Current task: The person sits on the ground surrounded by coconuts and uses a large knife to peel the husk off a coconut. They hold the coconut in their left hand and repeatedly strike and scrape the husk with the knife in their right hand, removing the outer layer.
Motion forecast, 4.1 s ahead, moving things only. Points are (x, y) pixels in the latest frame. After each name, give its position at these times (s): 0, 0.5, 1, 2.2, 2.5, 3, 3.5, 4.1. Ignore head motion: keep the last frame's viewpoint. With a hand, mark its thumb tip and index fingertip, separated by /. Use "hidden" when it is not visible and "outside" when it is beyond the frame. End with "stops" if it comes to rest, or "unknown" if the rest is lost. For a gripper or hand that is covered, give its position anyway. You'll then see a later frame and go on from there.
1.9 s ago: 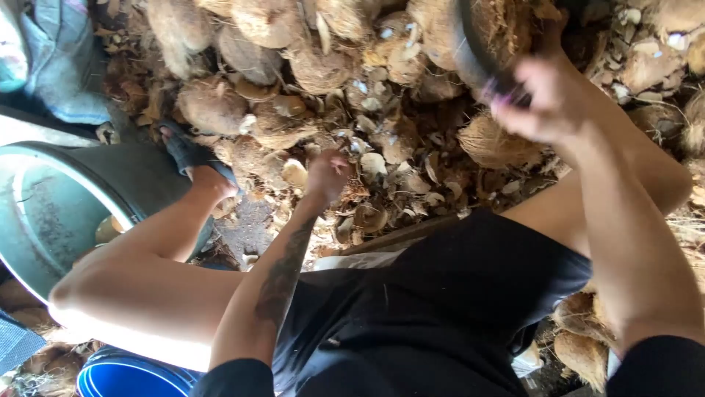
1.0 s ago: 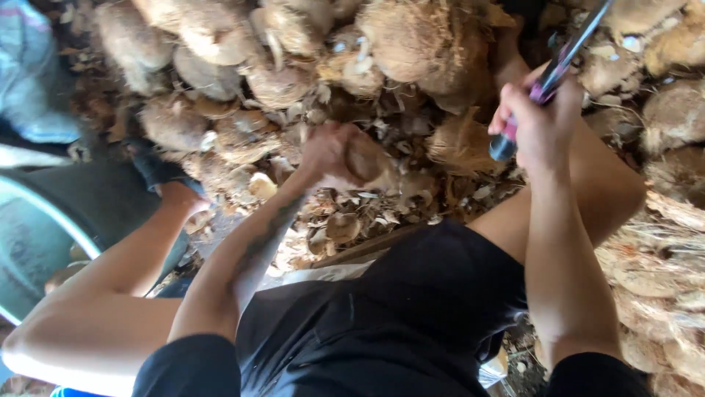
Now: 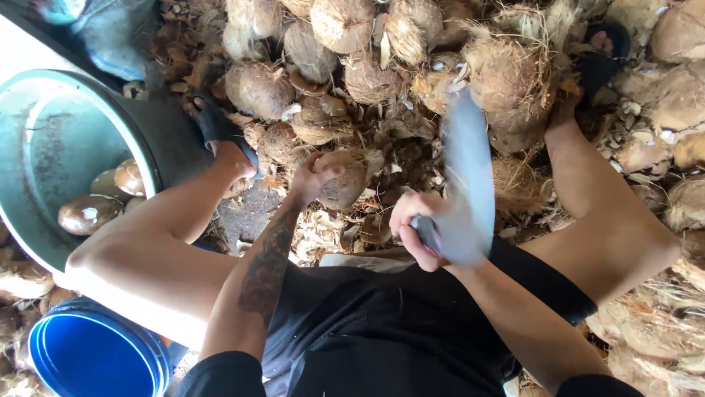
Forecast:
large curved knife: (465, 193) (403, 157) hidden (413, 175) stops
brown coconut: (342, 179) (334, 176) (365, 181) (347, 167) (357, 172) (368, 193) (344, 161) (361, 214)
tuft of coconut husk fibers: hidden hidden hidden hidden hidden (360, 161) (480, 174) (367, 179)
left hand: (342, 172)/(331, 151) (321, 156)/(330, 154) (359, 187)/(358, 146) (357, 175)/(346, 134) (331, 180)/(337, 179) (356, 187)/(352, 146) (308, 152)/(340, 144) (356, 202)/(369, 167)
right hand: (397, 226)/(403, 230) (400, 206)/(403, 197) (393, 151)/(385, 144) (367, 160)/(370, 149) (406, 162)/(410, 178) (378, 151)/(382, 159) (493, 148)/(483, 142) (363, 190)/(358, 179)

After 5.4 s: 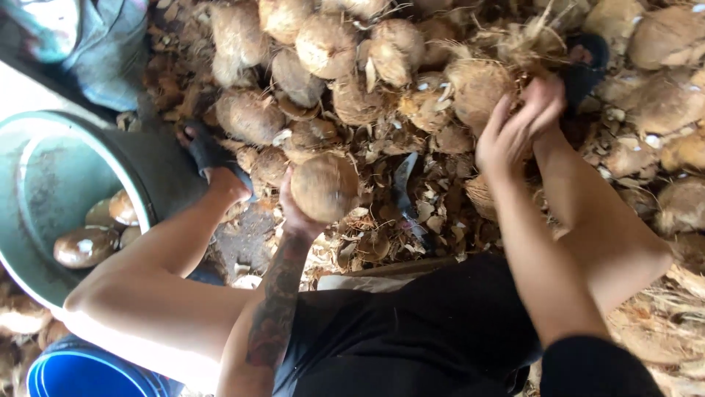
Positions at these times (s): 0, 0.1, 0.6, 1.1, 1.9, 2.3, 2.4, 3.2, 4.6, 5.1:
large curved knife: (404, 193) (404, 193) (408, 187) (404, 200) (353, 218) (357, 229) (360, 228) (371, 220) (354, 232) (568, 379)
brown coconut: (324, 186) (322, 177) (320, 180) (315, 179) (322, 192) (321, 189) (325, 193) (319, 188) (320, 195) (319, 204)
left hand: (290, 169)/(330, 159) (284, 161)/(322, 148) (268, 178)/(316, 159) (281, 168)/(313, 157) (291, 174)/(317, 170) (290, 173)/(319, 173) (294, 173)/(322, 172) (282, 172)/(313, 161) (301, 182)/(312, 169) (288, 182)/(317, 177)
right hand: (511, 95)/(542, 77) (439, 170)/(444, 151) (419, 233)/(427, 210) (403, 230)/(414, 212) (380, 283)/(384, 286) (382, 262)/(388, 271) (378, 275)/(384, 281) (384, 271)/(392, 276) (375, 278)/(382, 284) (389, 325)/(396, 328)

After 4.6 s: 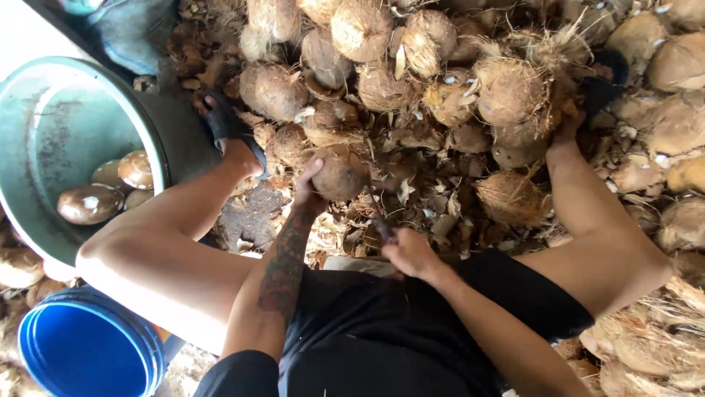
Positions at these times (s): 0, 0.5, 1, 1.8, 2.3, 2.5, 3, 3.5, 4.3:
large curved knife: (372, 210) (598, 344) (392, 203) (501, 271) (537, 227) (398, 219) (381, 208) (597, 313) (527, 327)
left hand: (323, 156)/(333, 147) (308, 156)/(336, 155) (310, 150)/(342, 149) (312, 151)/(338, 148) (320, 157)/(340, 158) (325, 157)/(347, 155) (320, 152)/(336, 148) (313, 158)/(343, 160) (317, 148)/(343, 153)
right hand: (387, 258)/(394, 265) (412, 291)/(417, 296) (391, 292)/(403, 300) (400, 252)/(408, 253) (414, 254)/(427, 262) (409, 247)/(416, 257) (393, 253)/(404, 263) (421, 266)/(422, 270) (401, 263)/(404, 265)

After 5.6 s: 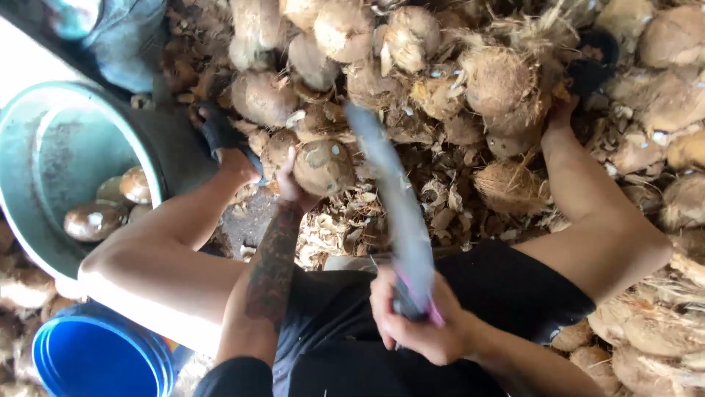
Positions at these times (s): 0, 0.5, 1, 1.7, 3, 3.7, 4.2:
large curved knife: (399, 210) (393, 173) (382, 192) (381, 206) (383, 199) (381, 193) (366, 196)
brown coconut: (324, 168) (326, 173) (328, 171) (323, 177) (324, 171) (304, 172) (330, 181)
left hand: (292, 149)/(332, 145) (296, 158)/(322, 155) (301, 156)/(325, 153) (298, 153)/(321, 145) (294, 153)/(318, 145) (282, 146)/(311, 140) (304, 154)/(329, 154)
right hand: (373, 311)/(386, 313) (399, 238)/(403, 243) (394, 224)/(396, 230) (385, 250)/(390, 256) (388, 235)/(388, 239) (390, 241)/(398, 253) (380, 248)/(390, 255)

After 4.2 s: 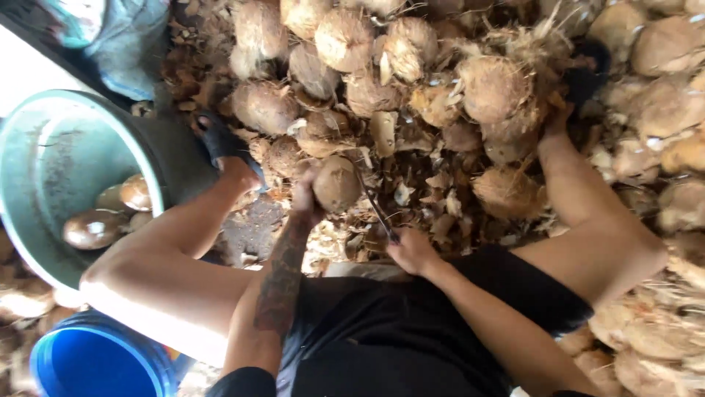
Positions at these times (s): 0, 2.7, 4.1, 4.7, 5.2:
large curved knife: (371, 198) (369, 196) (374, 203) (387, 210) (481, 240)
brown coconut: (336, 184) (326, 171) (320, 179) (314, 179) (320, 173)
left hand: (310, 157)/(335, 158) (305, 154)/(325, 145) (288, 153)/(320, 146) (292, 163)/(315, 150) (302, 155)/(317, 154)
right hand: (386, 251)/(396, 258) (378, 244)/(389, 254) (389, 254)/(396, 262) (398, 252)/(405, 260) (380, 242)/(387, 247)

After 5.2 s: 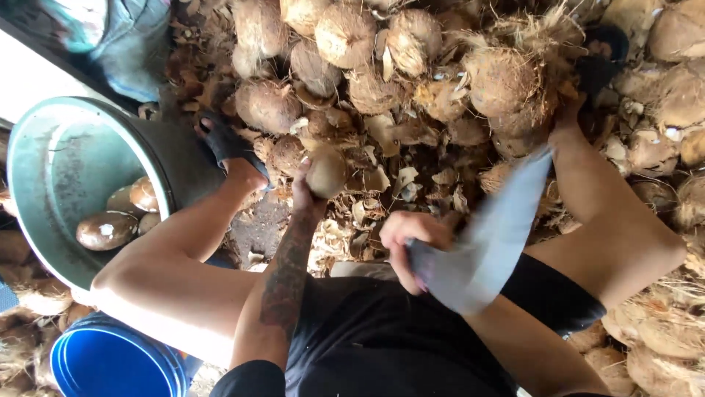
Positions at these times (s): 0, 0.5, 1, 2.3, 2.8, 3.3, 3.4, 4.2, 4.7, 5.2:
large curved knife: (490, 243) (391, 154) (392, 175) (365, 234) (370, 195) (366, 189) (367, 196) (387, 176) (373, 192) (376, 179)
brown coconut: (326, 172) (331, 169) (335, 170) (343, 183) (347, 181) (358, 192) (360, 190) (371, 202) (357, 192) (360, 189)
left hand: (308, 154)/(323, 153) (296, 154)/(326, 146) (292, 153)/(329, 142) (325, 158)/(347, 162) (326, 155)/(347, 161) (351, 180)/(354, 174) (360, 183)/(354, 173) (387, 218)/(379, 178) (363, 189)/(354, 166) (370, 194)/(356, 161)
right hand: (387, 244)/(393, 248) (386, 225)/(387, 224) (393, 231)/(396, 227) (387, 250)/(386, 234) (389, 226)/(389, 225) (372, 219)/(390, 217) (372, 220)/(391, 220) (392, 180)/(402, 207) (375, 214)/(388, 224) (375, 196)/(389, 209)

